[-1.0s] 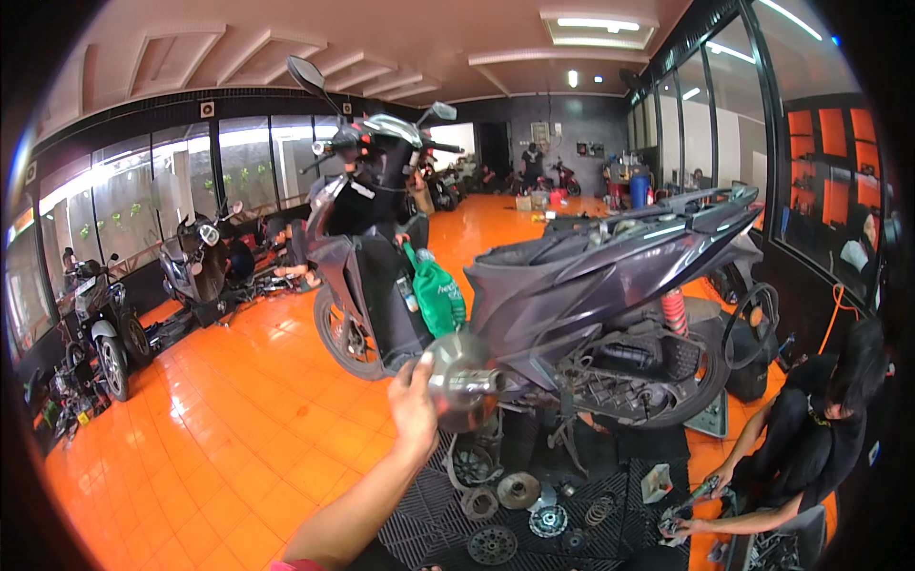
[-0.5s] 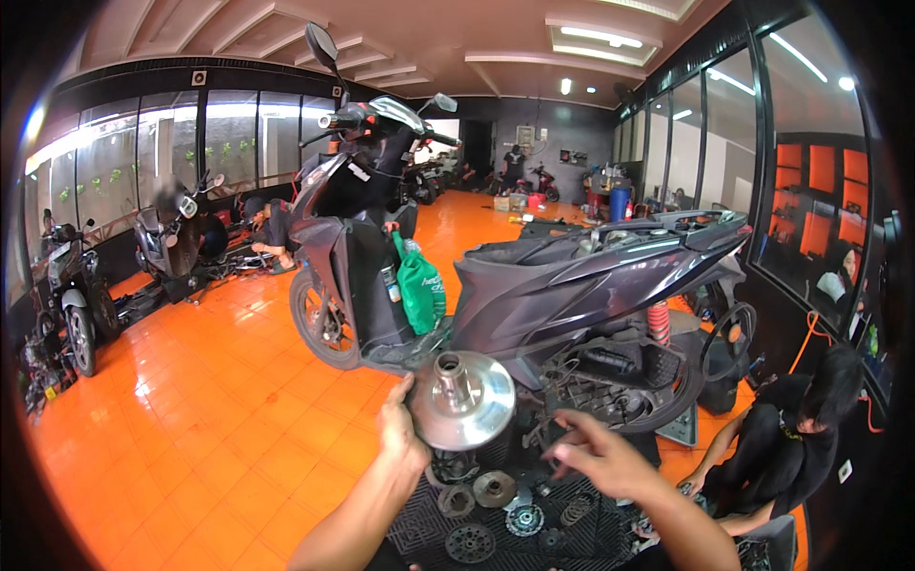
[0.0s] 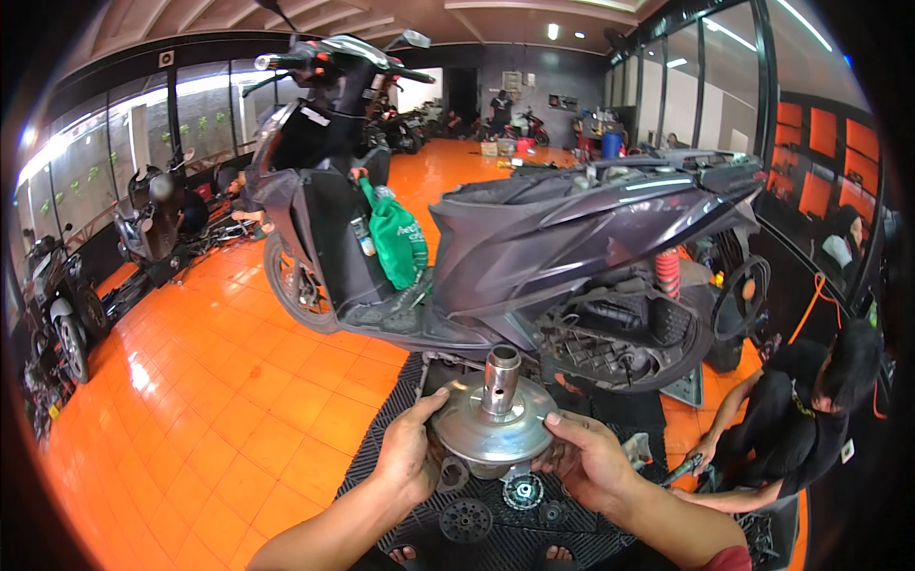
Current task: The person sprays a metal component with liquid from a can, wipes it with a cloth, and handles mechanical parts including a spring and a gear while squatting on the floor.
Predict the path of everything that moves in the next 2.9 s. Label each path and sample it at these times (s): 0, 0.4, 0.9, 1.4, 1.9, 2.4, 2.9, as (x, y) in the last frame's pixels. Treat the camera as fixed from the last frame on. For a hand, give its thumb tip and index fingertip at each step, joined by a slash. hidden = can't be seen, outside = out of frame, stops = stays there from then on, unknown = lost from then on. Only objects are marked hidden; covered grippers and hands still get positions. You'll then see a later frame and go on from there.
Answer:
silver metal pulley disc with shaft: (495, 414) (523, 418) (523, 421) (523, 421) (525, 423) (526, 422) (534, 423)
left hand: (440, 391)/(459, 389) (469, 401)/(479, 408) (474, 414)/(483, 414) (476, 418)/(483, 422) (477, 425)/(487, 421) stops
right hand: (552, 415)/(531, 426) (583, 411)/(564, 425) (586, 410)/(566, 427) (587, 408)/(566, 424) stops

